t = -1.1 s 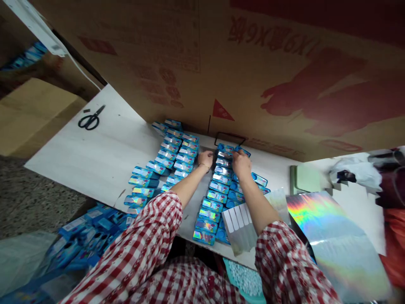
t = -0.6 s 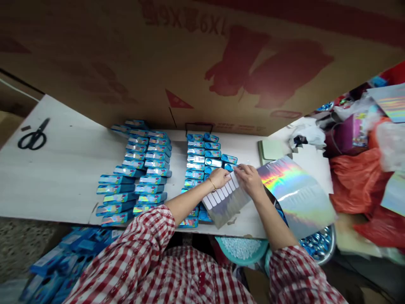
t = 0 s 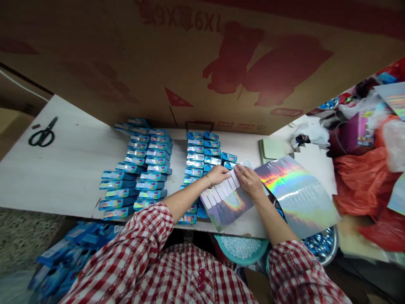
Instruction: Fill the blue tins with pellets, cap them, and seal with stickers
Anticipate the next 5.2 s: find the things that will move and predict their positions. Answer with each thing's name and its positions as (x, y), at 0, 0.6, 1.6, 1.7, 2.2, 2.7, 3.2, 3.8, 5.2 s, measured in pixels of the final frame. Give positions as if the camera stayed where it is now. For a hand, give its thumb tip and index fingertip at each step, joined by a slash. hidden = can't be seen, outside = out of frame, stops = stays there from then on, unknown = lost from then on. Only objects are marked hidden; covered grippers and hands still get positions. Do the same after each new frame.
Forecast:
holographic sticker sheet, partly peeled: (229, 196) (230, 194) (225, 192) (225, 192) (225, 192) (225, 192) (225, 192) (225, 192) (249, 194)
small holographic sticker: hidden (238, 176) (190, 134) (191, 134) (192, 135) hidden hidden hidden hidden
row of blue tins with stickers: (194, 174) (194, 174) (194, 174) (194, 174) (194, 174) (191, 178) (188, 179) (175, 180) (186, 177)
left hand: (230, 176)/(227, 180) (228, 176)/(226, 180) (185, 134)/(184, 130) (185, 133)/(184, 129) (184, 137)/(183, 133) (202, 147)/(203, 137) (194, 159)/(196, 148) (180, 178)/(184, 167) (246, 170)/(247, 168)
right hand: (239, 176)/(233, 169) (239, 179)/(235, 175) (197, 133)/(197, 135) (197, 132)/(197, 133) (200, 133)/(198, 134) (200, 175)/(198, 166) (179, 224)/(186, 203) (159, 223)/(169, 198) (279, 206)/(274, 204)

